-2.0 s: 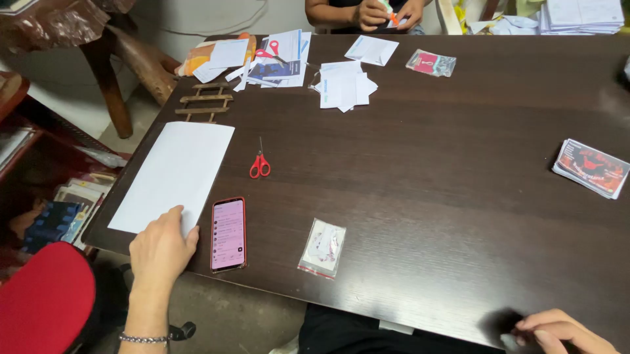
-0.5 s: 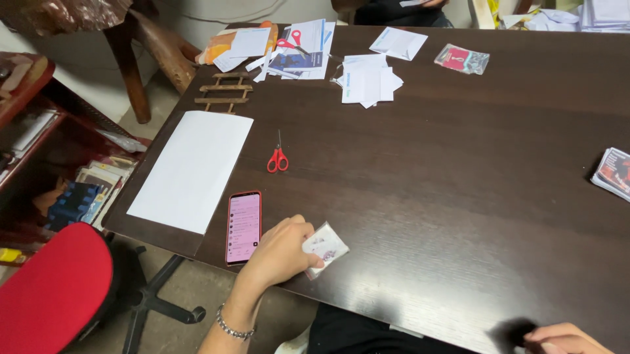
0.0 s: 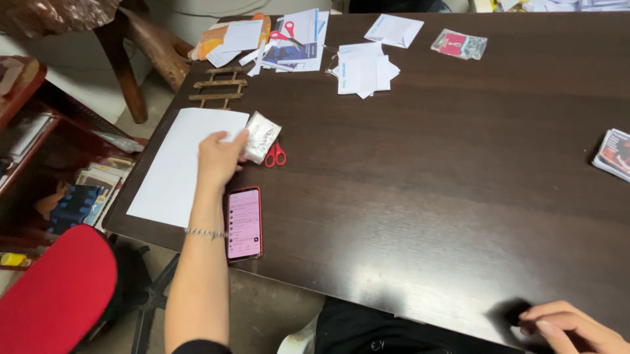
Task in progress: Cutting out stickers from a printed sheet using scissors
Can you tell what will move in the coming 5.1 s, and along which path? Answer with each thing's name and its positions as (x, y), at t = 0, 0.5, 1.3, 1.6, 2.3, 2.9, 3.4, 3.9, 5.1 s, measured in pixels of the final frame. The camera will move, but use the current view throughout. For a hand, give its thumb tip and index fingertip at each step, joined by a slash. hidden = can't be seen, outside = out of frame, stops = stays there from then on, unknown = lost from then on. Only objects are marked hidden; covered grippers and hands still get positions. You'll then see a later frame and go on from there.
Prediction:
holographic sticker sheet: (185, 165) (185, 165) (185, 165) (205, 162) (203, 164) (199, 157) (186, 168) hidden (482, 232)
clear plastic sleeve: hidden hidden hidden hidden (162, 152) (156, 157) (131, 205) hidden (498, 242)
left hand: (247, 132)/(230, 134) (214, 187)/(204, 180) (191, 232)/(180, 205) (192, 231)/(183, 201) (185, 215)/(183, 220) (171, 203)/(165, 183) (181, 207)/(177, 206) unknown
right hand: (539, 319)/(530, 331) (550, 319)/(539, 331) (539, 318)/(528, 329) (557, 329)/(545, 344) (558, 329)/(545, 344) (563, 328)/(550, 341) (566, 327)/(551, 344) (535, 311)/(525, 329) (553, 272)/(556, 246)

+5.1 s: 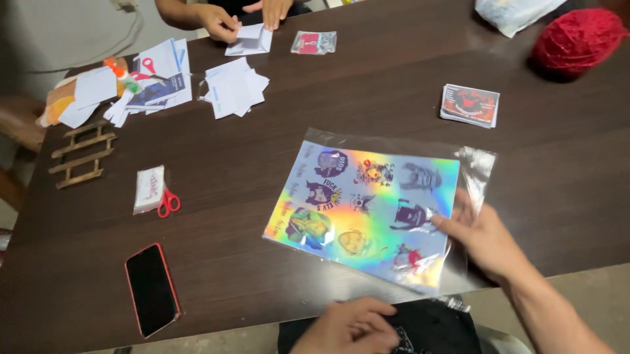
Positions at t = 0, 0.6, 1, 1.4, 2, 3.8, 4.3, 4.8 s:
holographic sticker sheet: (364, 211) (337, 230) (328, 239) (336, 248) (328, 239) (378, 175) (307, 183) (307, 183)
clear plastic sleeve: (389, 211) (349, 221) (349, 222) (350, 229) (346, 223) (77, 285) (83, 281) (33, 285)
left hand: (383, 329)/(390, 319) (245, 240)/(249, 245) (231, 240)/(233, 247) (242, 241)/(244, 243) (241, 238)/(244, 242) outside/(2, 325) outside outside
right hand: (433, 221)/(430, 198) (442, 189)/(440, 193) (457, 184)/(432, 185) (435, 211)/(445, 213) (441, 205)/(443, 201) (414, 115)/(423, 126) (308, 113)/(310, 93) (291, 283)/(280, 264)

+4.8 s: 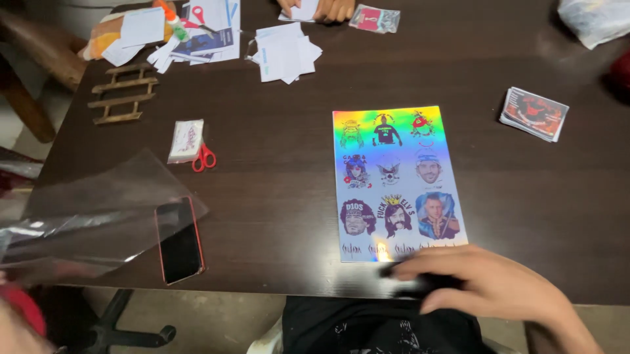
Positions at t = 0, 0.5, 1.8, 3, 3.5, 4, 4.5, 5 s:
small clear packet of stickers: (186, 141) (186, 141) (186, 141) (181, 125) (167, 120) stops
small red-handled scissors: (204, 155) (204, 155) (204, 155) (204, 155) (204, 155) (228, 150) (322, 296) (369, 315)
clear plastic sleeve: (98, 224) (66, 226) (90, 200) (112, 203) stops
left hand: outside (23, 304)/(31, 293) (140, 202)/(121, 183) (188, 145)/(177, 142) (183, 137)/(173, 138) (221, 164)/(222, 148) (326, 297)/(319, 297) (371, 324)/(373, 327)
right hand: (422, 306)/(397, 276) (456, 241)/(449, 232) (471, 243)/(463, 237) (480, 239)/(474, 233) (481, 239)/(473, 234) (479, 238)/(472, 232) (358, 304)/(349, 305) (368, 353)/(396, 349)

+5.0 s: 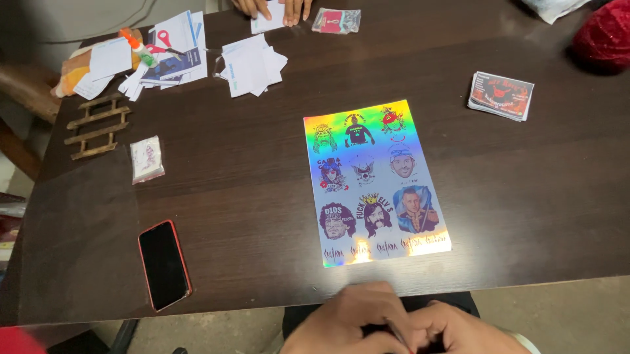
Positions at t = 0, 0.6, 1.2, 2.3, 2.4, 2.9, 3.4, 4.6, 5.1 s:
small red-handled scissors: (399, 334) (454, 212) (455, 216) outside stops
holographic sticker sheet: (372, 181) (371, 180) (372, 177) (433, 141) (438, 126) (428, 134) (443, 133) (334, 170) (376, 203)
white printed sticker sheet: hidden hidden hidden hidden hidden hidden hidden (491, 105) (478, 154)
left hand: (405, 346)/(408, 350) (319, 186)/(312, 165) (318, 174)/(316, 164) (351, 170)/(338, 156) (361, 150)/(349, 136) (367, 148)/(360, 136) (365, 151)/(360, 144) (282, 169)/(268, 159) (370, 150)/(315, 107)
right hand: outside (434, 227)/(428, 205) (433, 233)/(425, 211) (574, 149)/(523, 130) (529, 125)/(507, 111) (504, 124)/(479, 117) (529, 128)/(493, 136) (547, 107)/(543, 95) (533, 141)/(523, 110)

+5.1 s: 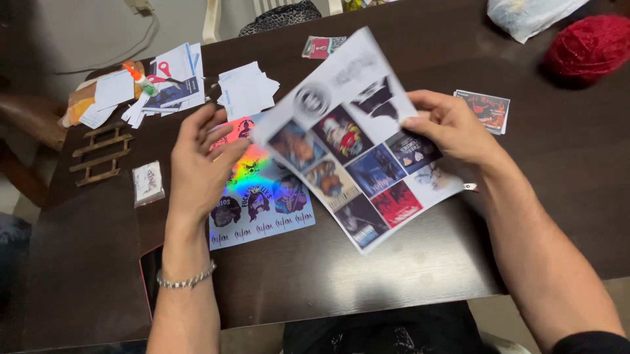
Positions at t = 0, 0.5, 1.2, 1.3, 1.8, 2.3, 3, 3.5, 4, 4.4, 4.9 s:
small red-handled scissors: (471, 187) (471, 187) (471, 187) (471, 187) (471, 187) (446, 189) (475, 179) (406, 118) (419, 108) (386, 118) (415, 116)
white printed sticker sheet: (359, 143) (320, 116) (344, 111) (344, 121) (326, 127) (329, 131) (320, 123) (319, 124) (327, 127) (327, 125) (347, 141)
left hand: (249, 140)/(209, 109) (255, 147)/(255, 137) (289, 148)/(286, 136) (310, 148)/(304, 138) (301, 154)/(301, 150) (301, 154)/(301, 150) (290, 150)/(289, 143) (290, 146)/(286, 151) (296, 148)/(292, 154) (297, 147)/(293, 155) (302, 156)/(292, 139)
right hand: (399, 128)/(391, 102) (444, 144)/(433, 160) (399, 129)/(399, 118) (397, 135)/(394, 124) (484, 175)/(482, 160) (500, 197)/(498, 180) (491, 193)/(489, 179) (402, 141)/(396, 120) (416, 135)/(413, 125) (403, 155)/(398, 139) (411, 154)/(416, 133)

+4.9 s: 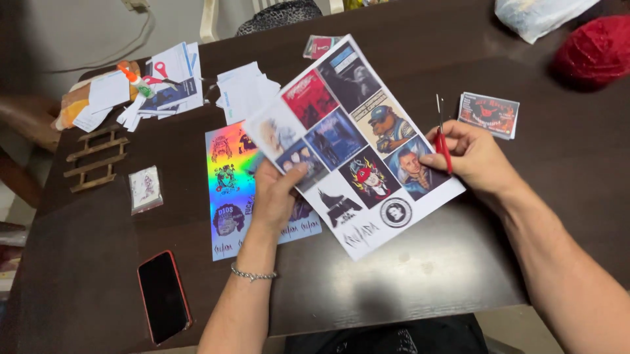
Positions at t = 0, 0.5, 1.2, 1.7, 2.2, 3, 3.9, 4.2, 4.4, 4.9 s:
small red-handled scissors: (442, 141) (458, 132) (423, 174) (368, 197) (393, 161) (450, 123) (351, 223) (363, 200) (365, 193) (366, 191)
white printed sticker sheet: (352, 148) (367, 192) (288, 126) (291, 106) (331, 105) (355, 130) (282, 60) (347, 57) (363, 61) (363, 64)
left hand: (306, 164)/(296, 146) (284, 208)/(289, 174) (257, 167)/(248, 167) (251, 157)/(255, 160) (289, 167)/(295, 168) (305, 151)/(308, 152) (220, 94)/(237, 98) (283, 84)/(295, 98) (299, 85)/(309, 103) (301, 84)/(312, 98)
right hand: (419, 162)/(424, 140) (436, 154)/(436, 132) (411, 184)/(407, 174) (353, 210)/(351, 183) (363, 161)/(377, 147) (413, 138)/(423, 116) (344, 248)/(342, 236) (351, 219)/(347, 206) (353, 213)/(351, 200) (355, 210)/(352, 196)

